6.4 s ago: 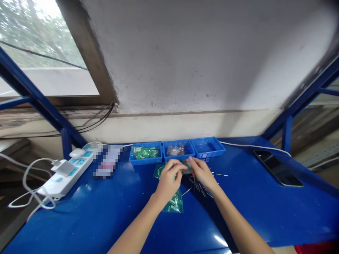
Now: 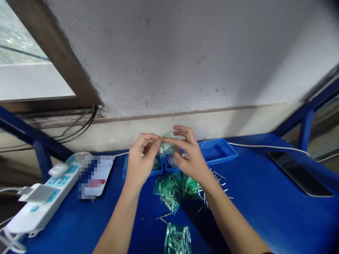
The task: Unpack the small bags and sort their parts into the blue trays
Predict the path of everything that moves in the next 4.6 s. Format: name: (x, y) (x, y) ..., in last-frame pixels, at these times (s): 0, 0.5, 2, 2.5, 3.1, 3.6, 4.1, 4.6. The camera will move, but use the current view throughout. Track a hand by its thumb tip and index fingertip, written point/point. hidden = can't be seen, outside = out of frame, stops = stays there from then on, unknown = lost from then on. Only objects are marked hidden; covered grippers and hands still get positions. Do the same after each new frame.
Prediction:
small green parts bag: (166, 145) (145, 144) hidden hidden hidden hidden hidden hidden
small green parts bag: hidden hidden (176, 140) (164, 145) (164, 150) (163, 144) (146, 165) hidden
left hand: (159, 142)/(159, 140) (138, 144)/(137, 141) (165, 155)/(166, 159) (158, 148)/(159, 147) (154, 144)/(166, 153) (153, 147)/(155, 141) (157, 186)/(159, 173) (151, 187)/(149, 174)
right hand: (177, 150)/(162, 141) (185, 140)/(179, 139) (180, 144)/(183, 143) (178, 149)/(170, 149) (180, 151)/(168, 146) (182, 147)/(173, 142) (207, 183)/(206, 177) (209, 178)/(208, 183)

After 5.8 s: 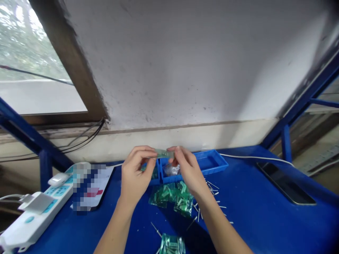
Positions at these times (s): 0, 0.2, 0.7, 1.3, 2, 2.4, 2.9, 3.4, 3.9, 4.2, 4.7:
small green parts bag: (164, 153) (165, 152) (160, 152) (158, 155) (149, 172) (149, 173) hidden hidden hidden hidden hidden
small green parts bag: (173, 246) (173, 246) (173, 246) (173, 246) (173, 246) (173, 246) (173, 246) (173, 246) (173, 246) (173, 246) outside
small green parts bag: (162, 195) (162, 195) (162, 195) (162, 195) (162, 195) (161, 195) (161, 195) (155, 198) (155, 197) (156, 199) (158, 195)
small green parts bag: (184, 204) (184, 204) (184, 204) (184, 204) (184, 204) (184, 204) (178, 213) (174, 214) (174, 212) (174, 218) hidden
left hand: (154, 158)/(156, 156) (154, 159)/(159, 159) (153, 153)/(156, 153) (155, 153)/(161, 159) (144, 173)/(148, 173) (181, 183)/(183, 175) (178, 224)/(180, 206) (158, 201)/(155, 198) (150, 193)/(148, 195) (145, 196)/(149, 187) (146, 204)/(153, 186)
right hand: (173, 149)/(167, 152) (171, 151)/(171, 142) (172, 158)/(166, 156) (170, 159)/(159, 153) (178, 161)/(171, 150) (183, 163)/(177, 149) (180, 167)/(175, 151) (167, 192)/(162, 179) (177, 191)/(175, 192) (171, 194)/(167, 193) outside/(166, 242)

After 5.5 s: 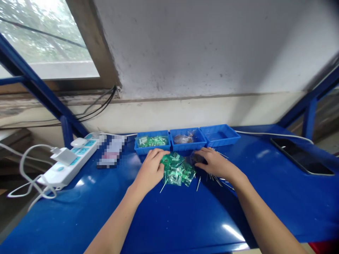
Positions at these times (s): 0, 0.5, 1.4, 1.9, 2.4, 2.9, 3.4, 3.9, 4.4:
pile of metal pins: (216, 171) (216, 171) (216, 171) (216, 171) (218, 174) (207, 177) (196, 181) stops
left hand: (160, 162)/(172, 153) (186, 170)/(191, 170) (171, 172)/(179, 170) (183, 184)/(177, 158) (186, 181)/(180, 158) (187, 178)/(184, 159) (181, 173)/(185, 164) (188, 173)/(188, 172) (186, 177)/(186, 178)
right hand: (198, 158)/(194, 151) (197, 151)/(198, 153) (181, 157)/(182, 164) (205, 153)/(203, 145) (204, 168)/(201, 154) (194, 173)/(193, 162) (186, 157)/(185, 162) (187, 158)/(187, 163) (188, 160)/(187, 163)

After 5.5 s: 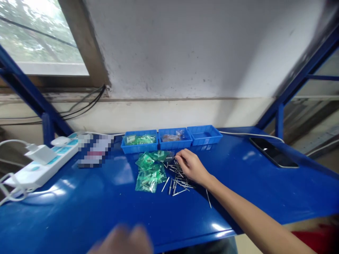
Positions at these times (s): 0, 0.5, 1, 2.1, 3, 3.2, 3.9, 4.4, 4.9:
metal pin: hidden hidden hidden hidden (172, 164) (181, 149) (204, 134) stops
right hand: (177, 157)/(177, 161) (178, 157)/(179, 161) (179, 155)/(184, 164) (202, 137)/(206, 131) (176, 164)/(174, 165) (190, 148)/(189, 152) (172, 167)/(170, 165) (174, 160)/(172, 160) (174, 160)/(174, 162)

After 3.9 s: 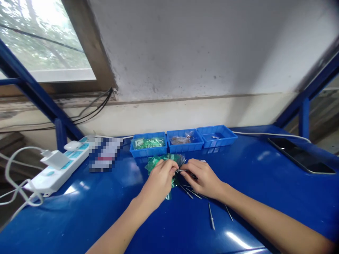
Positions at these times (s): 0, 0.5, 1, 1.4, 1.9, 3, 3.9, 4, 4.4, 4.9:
metal pin: (180, 171) (178, 166) (180, 168) (179, 166) (184, 163) hidden hidden hidden hidden hidden
metal pin: hidden hidden hidden hidden hidden (182, 173) (182, 169) (182, 170) (213, 139) hidden
left hand: (171, 168)/(176, 173) (172, 164)/(173, 169) (175, 167)/(175, 169) (174, 167)/(175, 170) (177, 170)/(178, 171) (180, 172)/(179, 164) (177, 168)/(178, 174) (177, 169)/(179, 176) (198, 203)/(200, 200) (176, 169)/(180, 170)
right hand: (184, 174)/(181, 172) (185, 167)/(183, 167) (186, 167)/(186, 169) (185, 168)/(183, 168) (194, 160)/(193, 162) (185, 178)/(181, 175) (187, 172)/(186, 170) (189, 172)/(187, 171) (211, 141)/(214, 134) (185, 175)/(182, 171)

